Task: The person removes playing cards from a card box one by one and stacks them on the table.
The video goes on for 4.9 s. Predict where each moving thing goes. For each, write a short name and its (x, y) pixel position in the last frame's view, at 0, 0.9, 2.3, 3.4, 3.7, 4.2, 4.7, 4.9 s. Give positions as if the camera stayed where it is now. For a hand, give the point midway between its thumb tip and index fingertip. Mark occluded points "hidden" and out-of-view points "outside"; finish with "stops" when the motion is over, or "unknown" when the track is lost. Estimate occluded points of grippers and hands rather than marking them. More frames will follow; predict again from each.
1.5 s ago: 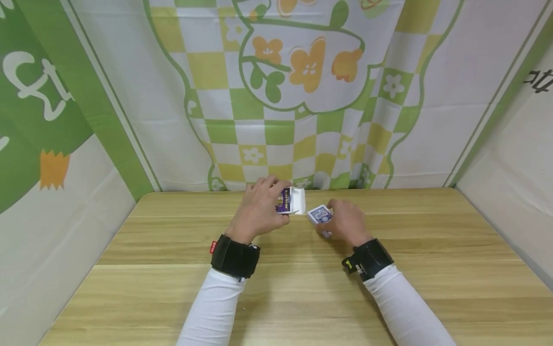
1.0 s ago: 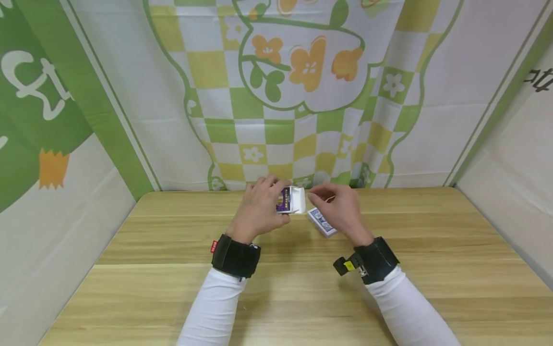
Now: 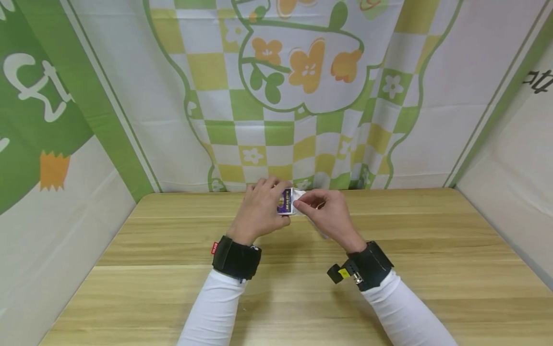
blue-backed playing card: hidden hidden (299, 201) (300, 202) (301, 201) (304, 202) (308, 201) (314, 200)
right hand: (289, 203) (291, 205) (305, 198) (293, 206) (291, 208) (295, 208) (302, 206) (308, 205)

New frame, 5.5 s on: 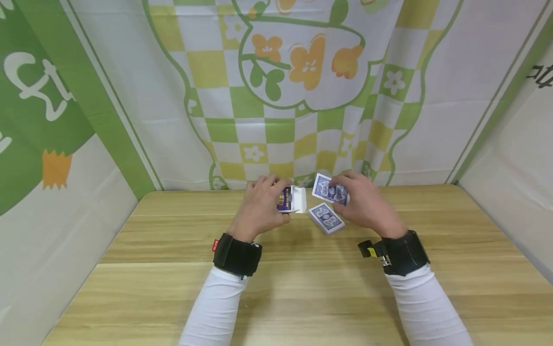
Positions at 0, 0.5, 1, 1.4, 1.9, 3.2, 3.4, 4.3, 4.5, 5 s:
blue-backed playing card: (329, 189) (327, 194) (320, 207) (321, 211) (321, 212) (322, 214) (322, 214) (321, 214) (322, 219) (322, 219)
right hand: (322, 197) (319, 202) (314, 217) (315, 221) (315, 220) (316, 222) (315, 222) (316, 218) (314, 210) (303, 192)

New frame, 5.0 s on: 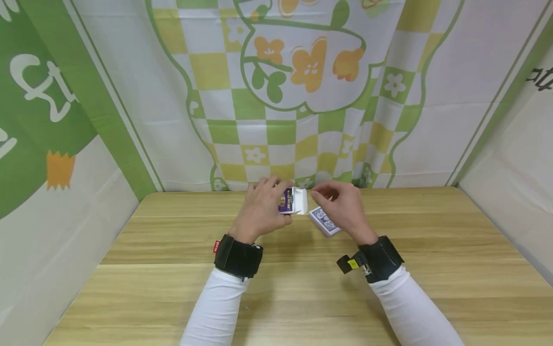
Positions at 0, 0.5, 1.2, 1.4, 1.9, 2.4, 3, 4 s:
right hand: (305, 193) (291, 201) (291, 202) (291, 202) (293, 205) (292, 206) (295, 203) (308, 195)

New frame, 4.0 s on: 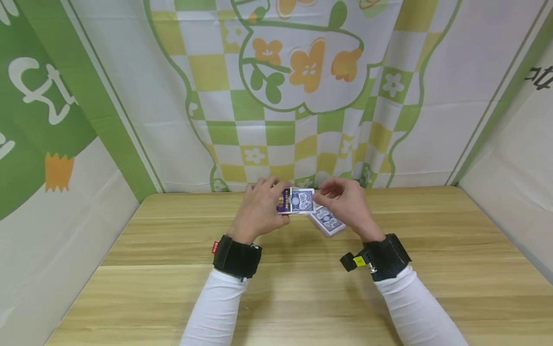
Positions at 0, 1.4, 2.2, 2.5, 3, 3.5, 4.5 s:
blue-backed playing card: (302, 201) (305, 202) (308, 202) (314, 202) (328, 196) (326, 201) (322, 213)
right hand: (307, 195) (297, 209) (301, 210) (305, 207) (319, 203) (318, 209) (314, 221)

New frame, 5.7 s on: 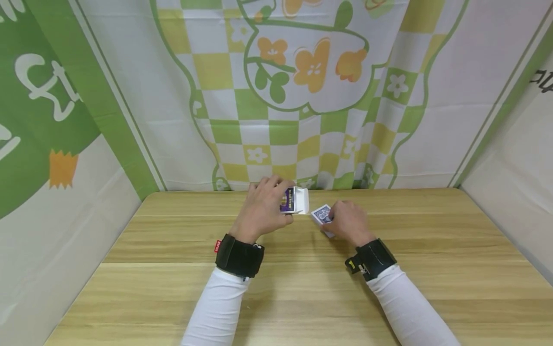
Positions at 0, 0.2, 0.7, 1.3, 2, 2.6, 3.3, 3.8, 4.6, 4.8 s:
right hand: (317, 223) (317, 223) (317, 222) (317, 222) (318, 223) (316, 203) (298, 198) (294, 202) (295, 201) (299, 199)

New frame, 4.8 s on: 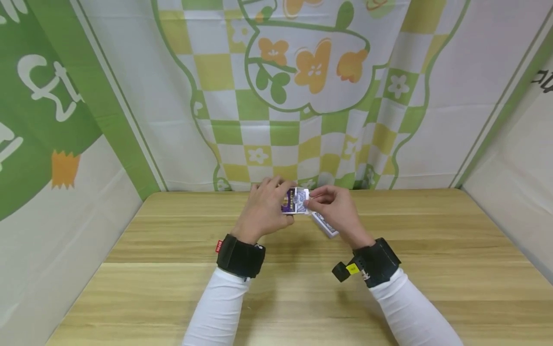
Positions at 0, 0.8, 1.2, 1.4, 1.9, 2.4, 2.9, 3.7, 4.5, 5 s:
blue-backed playing card: (302, 200) (305, 200) (306, 202) (307, 202) (308, 203) (312, 202) (320, 200) (333, 189) (326, 207) (325, 212)
right hand: (300, 199) (302, 198) (293, 207) (295, 207) (296, 207) (303, 207) (313, 204) (325, 196) (318, 214) (318, 220)

